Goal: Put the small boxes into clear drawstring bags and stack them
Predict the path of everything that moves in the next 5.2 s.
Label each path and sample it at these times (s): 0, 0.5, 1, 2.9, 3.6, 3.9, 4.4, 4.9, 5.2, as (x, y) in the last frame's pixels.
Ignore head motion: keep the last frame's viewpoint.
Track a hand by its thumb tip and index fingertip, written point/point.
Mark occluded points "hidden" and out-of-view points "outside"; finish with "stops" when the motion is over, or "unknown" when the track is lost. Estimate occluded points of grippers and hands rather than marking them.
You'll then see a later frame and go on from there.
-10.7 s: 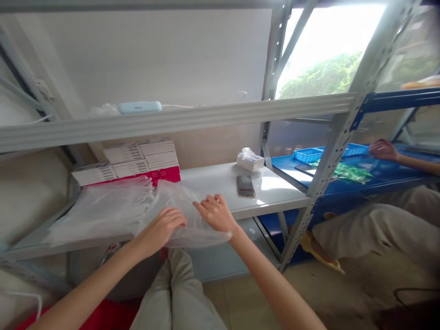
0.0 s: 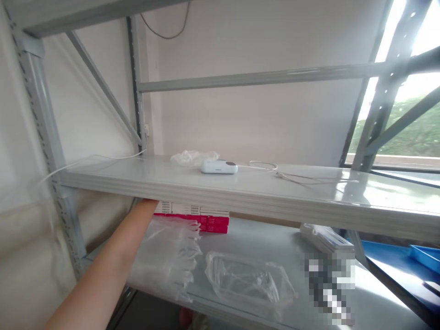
clear drawstring bag: (249, 283) (249, 283) (249, 283) (244, 278) (246, 272) (248, 276) stops
bunch of small white and blue boxes: hidden hidden (174, 215) (248, 282) stops

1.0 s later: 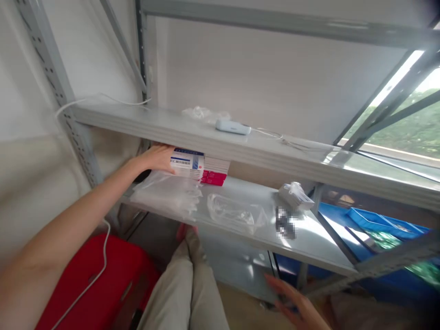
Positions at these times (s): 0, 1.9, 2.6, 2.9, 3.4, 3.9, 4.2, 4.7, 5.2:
bunch of small white and blue boxes: (187, 163) (242, 210) stops
left hand: (177, 173)/(183, 150) (217, 194)/(218, 194) (222, 184)/(221, 181) (226, 189)/(227, 192) (246, 182)/(247, 184) (251, 189)/(252, 190) (254, 191)/(254, 194) (243, 190)/(243, 184) (245, 184)/(244, 186)
right hand: (272, 295)/(262, 274) (255, 204)/(254, 203) (269, 207)/(267, 204) (274, 203)/(279, 208) (253, 183)/(247, 179) (248, 188)/(249, 192) (244, 193)/(243, 192) (249, 187)/(241, 185) (249, 189)/(242, 184)

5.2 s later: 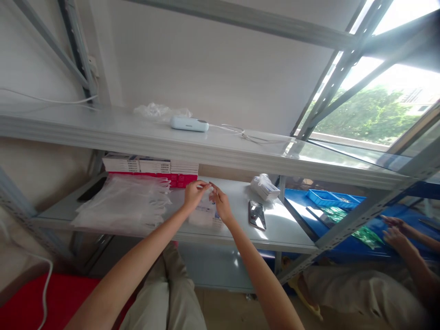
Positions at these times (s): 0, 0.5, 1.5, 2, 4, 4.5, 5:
clear drawstring bag: (205, 210) (209, 215) (206, 212) (206, 213) (206, 223) (207, 228) (215, 240)
bunch of small white and blue boxes: (205, 213) (205, 213) (205, 213) (205, 213) (206, 224) (206, 229) (214, 241)
left hand: (210, 184)/(209, 187) (209, 199)/(209, 200) (210, 200)/(208, 200) (207, 197)/(209, 193) (200, 237)/(203, 239) (202, 237)/(202, 238) (212, 256)/(204, 247)
right hand: (214, 190)/(209, 185) (215, 195)/(214, 203) (213, 198)/(209, 197) (215, 204)/(211, 201) (220, 225)/(219, 225) unknown

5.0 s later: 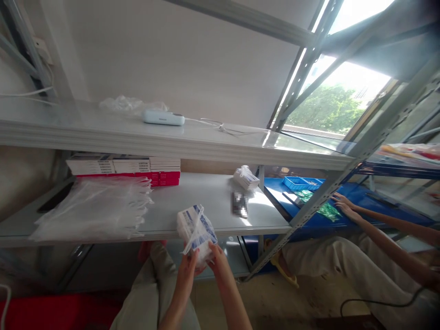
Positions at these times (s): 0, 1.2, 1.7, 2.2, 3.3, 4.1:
clear drawstring bag: (197, 233) hidden hidden hidden (246, 173) (246, 173)
bunch of small white and blue boxes: (197, 234) hidden hidden hidden (246, 175) (246, 175)
clear drawstring bag: hidden hidden hidden hidden (94, 212) (155, 243)
left hand: (196, 249)/(190, 242) (243, 185)/(243, 185) (236, 186)/(237, 187) (236, 189)/(237, 186) (102, 242)/(111, 239) (157, 271)/(166, 274)

